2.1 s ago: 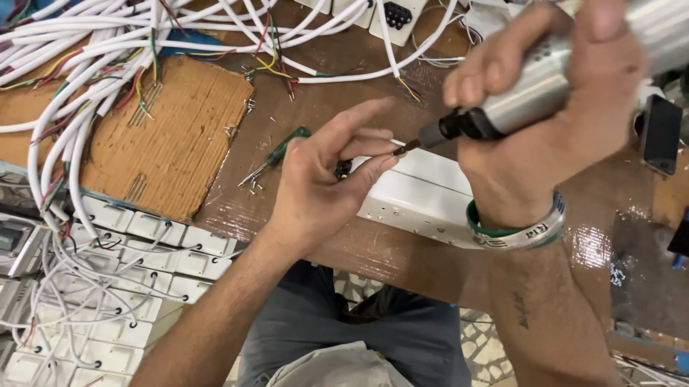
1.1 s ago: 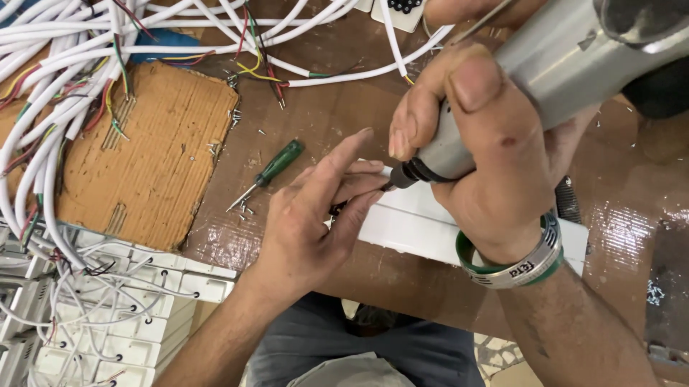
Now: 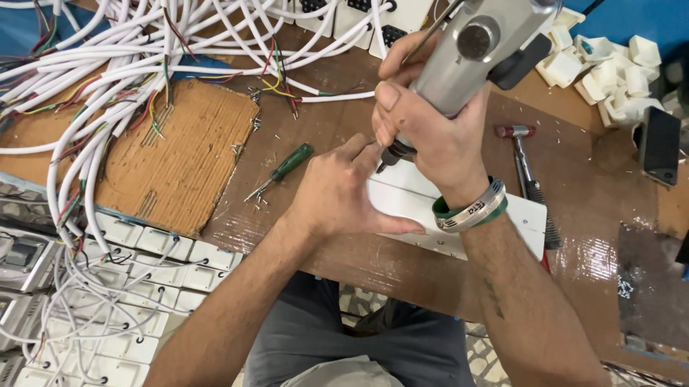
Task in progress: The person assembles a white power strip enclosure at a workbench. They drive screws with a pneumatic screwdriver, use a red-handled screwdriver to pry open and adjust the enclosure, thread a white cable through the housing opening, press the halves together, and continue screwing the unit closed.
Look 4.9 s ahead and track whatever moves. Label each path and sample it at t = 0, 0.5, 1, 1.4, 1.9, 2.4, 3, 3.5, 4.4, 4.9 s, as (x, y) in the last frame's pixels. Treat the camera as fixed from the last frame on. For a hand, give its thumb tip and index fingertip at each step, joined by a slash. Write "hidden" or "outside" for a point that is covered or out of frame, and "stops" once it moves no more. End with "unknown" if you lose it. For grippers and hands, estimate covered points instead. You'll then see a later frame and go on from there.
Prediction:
silver pneumatic screwdriver: (458, 65) (460, 87) (467, 88) (460, 90) (458, 82) (444, 80) (589, 124) (580, 252) (574, 266) (574, 266)
white box enclosure with cable: (436, 210) (435, 211) (434, 212) (433, 213) (434, 210) (436, 211) (420, 228) (410, 262) (406, 223) (415, 218)
left hand: (416, 223)/(384, 147) (414, 220)/(385, 152) (412, 220)/(384, 151) (414, 220)/(382, 152) (414, 222)/(381, 151) (411, 218)/(382, 147) (395, 255)/(376, 187) (351, 284)/(348, 228) (339, 256)/(324, 223) (414, 268)/(400, 200)
right hand: (386, 95)/(394, 67) (381, 114)/(392, 82) (388, 113)/(404, 92) (380, 117)/(396, 95) (383, 110)/(399, 92) (375, 111)/(388, 81) (523, 150)/(511, 128) (570, 276)/(597, 263) (474, 273)/(506, 208) (475, 280)/(506, 211)

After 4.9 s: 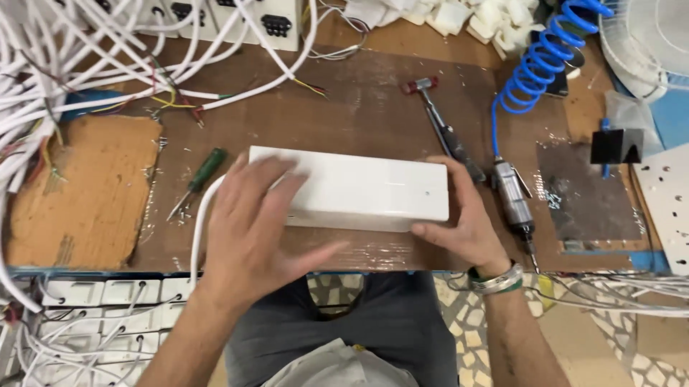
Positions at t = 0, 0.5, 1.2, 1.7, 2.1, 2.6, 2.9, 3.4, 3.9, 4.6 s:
white box enclosure with cable: (348, 191) (365, 184) (357, 209) (397, 223) (427, 220) (421, 145) (417, 146) (377, 151) (362, 162) (342, 159)
left hand: (344, 236)/(303, 174) (328, 217)/(286, 135) (285, 227)/(258, 172) (320, 325)/(329, 291) (376, 332)/(375, 305) (404, 274)/(395, 229) (342, 159)/(411, 116) (366, 204)/(390, 143) (365, 213)/(381, 146) (364, 229)/(361, 188)
right hand: (415, 234)/(428, 162) (483, 192)/(446, 161) (465, 216)/(436, 178) (474, 127)/(445, 139) (416, 261)/(445, 193) (433, 142)/(424, 114) (409, 250)/(431, 200) (387, 233)/(414, 191) (383, 227)/(410, 176) (363, 229)/(394, 193)

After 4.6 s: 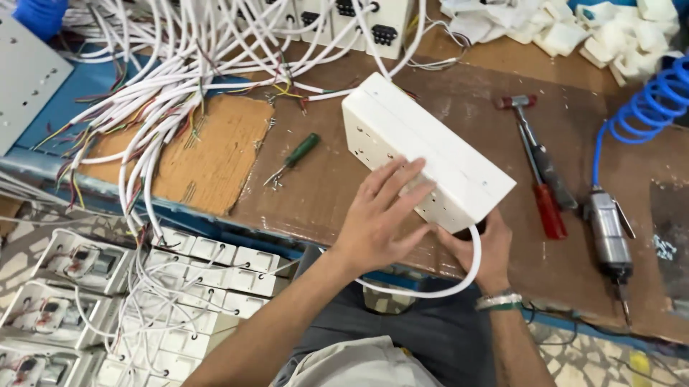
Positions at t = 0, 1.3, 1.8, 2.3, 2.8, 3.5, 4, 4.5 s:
white box enclosure with cable: (425, 154) (435, 143) (435, 143) (435, 143) (435, 143) (435, 143) (424, 129) (403, 132)
small white plastic terminal cover: hidden (580, 33) (531, 43) (550, 149) (475, 274) (509, 222) (494, 215) hidden
left hand: (433, 224)/(437, 181) (385, 191)/(380, 189) (385, 191)/(381, 186) (399, 190)/(395, 188) (452, 297)/(456, 270) (493, 240)/(505, 211) (458, 226)/(537, 190) (488, 208)/(505, 205)
right hand: (432, 230)/(471, 204) (548, 86)/(557, 68) (529, 58)/(539, 42) (586, 161)/(571, 128) (440, 306)/(481, 259) (471, 241)/(505, 204) (459, 237)/(496, 197) (460, 236)/(474, 213)

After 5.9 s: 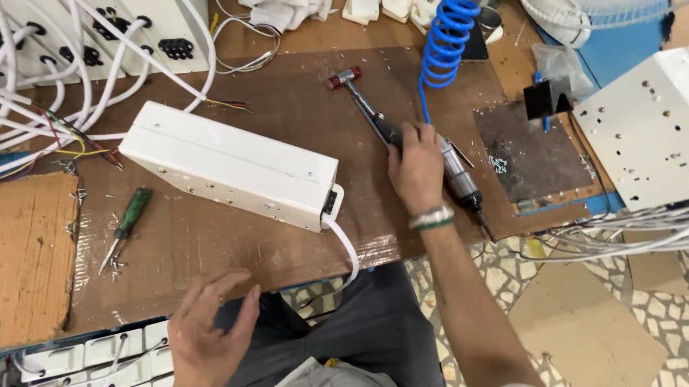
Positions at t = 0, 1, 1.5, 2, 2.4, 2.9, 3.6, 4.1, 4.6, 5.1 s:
white box enclosure with cable: (230, 163) (230, 163) (230, 163) (230, 163) (230, 163) (230, 163) (230, 163) (224, 148) (223, 147) (217, 146)
red-handled screwdriver: (388, 145) (420, 180) (394, 203) (363, 230) (333, 257) (336, 267) (423, 270) (402, 235) (402, 221) (395, 220)
small white plastic terminal cover: (335, 204) (335, 204) (335, 204) (335, 204) (335, 204) (335, 204) (335, 204) (319, 199) (320, 196) (320, 193)
small metal screw: hidden hidden hidden hidden (188, 252) (211, 258) (343, 202) (330, 183) (329, 184) (324, 182)
left hand: (254, 295)/(244, 277) (113, 277)/(100, 272) (121, 263)/(128, 267) (134, 266)/(126, 270) (181, 274)/(181, 270) (196, 271)/(201, 264) (327, 212)/(351, 174) (308, 180)/(339, 126) (310, 183)/(337, 118) (310, 185)/(334, 117)
right hand: (392, 149)/(399, 127) (436, 178)/(403, 201) unknown

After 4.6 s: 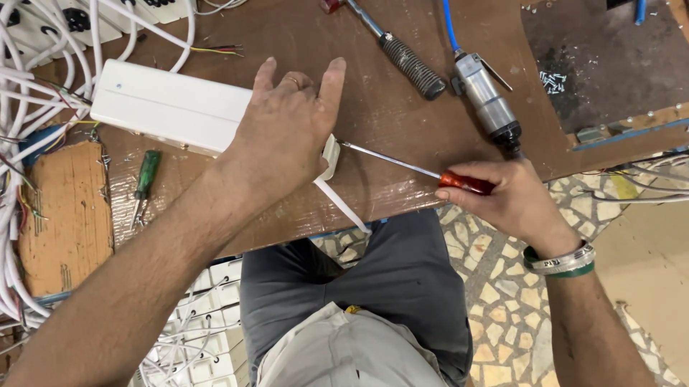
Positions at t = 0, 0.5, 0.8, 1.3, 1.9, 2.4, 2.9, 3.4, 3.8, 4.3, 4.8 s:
red-handled screwdriver: (440, 177) (432, 176) (429, 175) (429, 179) (434, 172) (435, 172) (432, 172) (433, 178) (432, 172) (431, 162) (436, 159)
small white plastic terminal cover: (331, 158) (331, 155) (330, 155) (329, 158) (335, 148) (342, 138) (342, 137) (341, 134) (336, 133) (337, 132) (340, 138)
left hand: (312, 146)/(331, 60) (313, 148)/(327, 60) (312, 150)/(325, 59) (308, 145)/(328, 62) (325, 185)/(339, 168) (333, 154)/(342, 150) (330, 150)/(341, 155) (334, 146)/(342, 157) (330, 144)/(339, 159) (329, 144)/(341, 156) (348, 156)/(351, 150)
right hand: (445, 199)/(449, 174) (437, 197)/(437, 172) (433, 197)/(436, 174) (432, 198)/(438, 177) (442, 190)/(437, 173) (438, 187)/(441, 170) (435, 190)/(437, 173) (438, 191)/(436, 174) (437, 186)/(436, 171) (439, 168)/(435, 163) (434, 168)/(437, 154)

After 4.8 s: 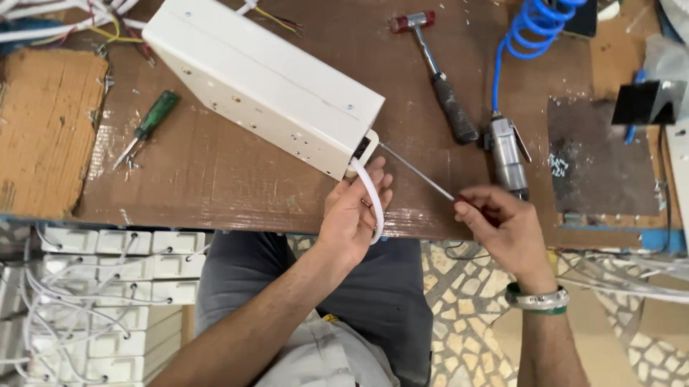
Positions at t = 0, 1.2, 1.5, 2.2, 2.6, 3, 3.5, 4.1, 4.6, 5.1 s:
white box enclosure with cable: (264, 86) (281, 80) (270, 83) (261, 81) (257, 80) (261, 80) (272, 87) (280, 84) stops
red-handled screwdriver: (454, 200) (462, 205) (457, 209) (450, 214) (454, 211) (457, 207) (493, 218) (497, 202) (477, 231) (413, 279)
small white plastic terminal cover: (367, 148) (362, 160) (368, 164) (367, 171) (366, 170) (367, 166) (369, 164) stops
left hand: (379, 170)/(377, 164) (361, 159)/(411, 107) (357, 174)/(404, 115) (354, 151)/(394, 117) (353, 150)/(394, 117) (349, 162)/(397, 115) (356, 156)/(382, 132) (130, 164)/(134, 155) (144, 159)/(134, 156) (285, 235)/(289, 213)
right hand: (449, 207)/(456, 197) (465, 223)/(481, 212) (460, 222)/(468, 209) (465, 212)/(450, 237) (454, 226)/(466, 215) (457, 222)/(472, 202) (491, 237)/(501, 223) (482, 218)/(485, 213) (464, 251)/(470, 235) (415, 303)/(416, 264)

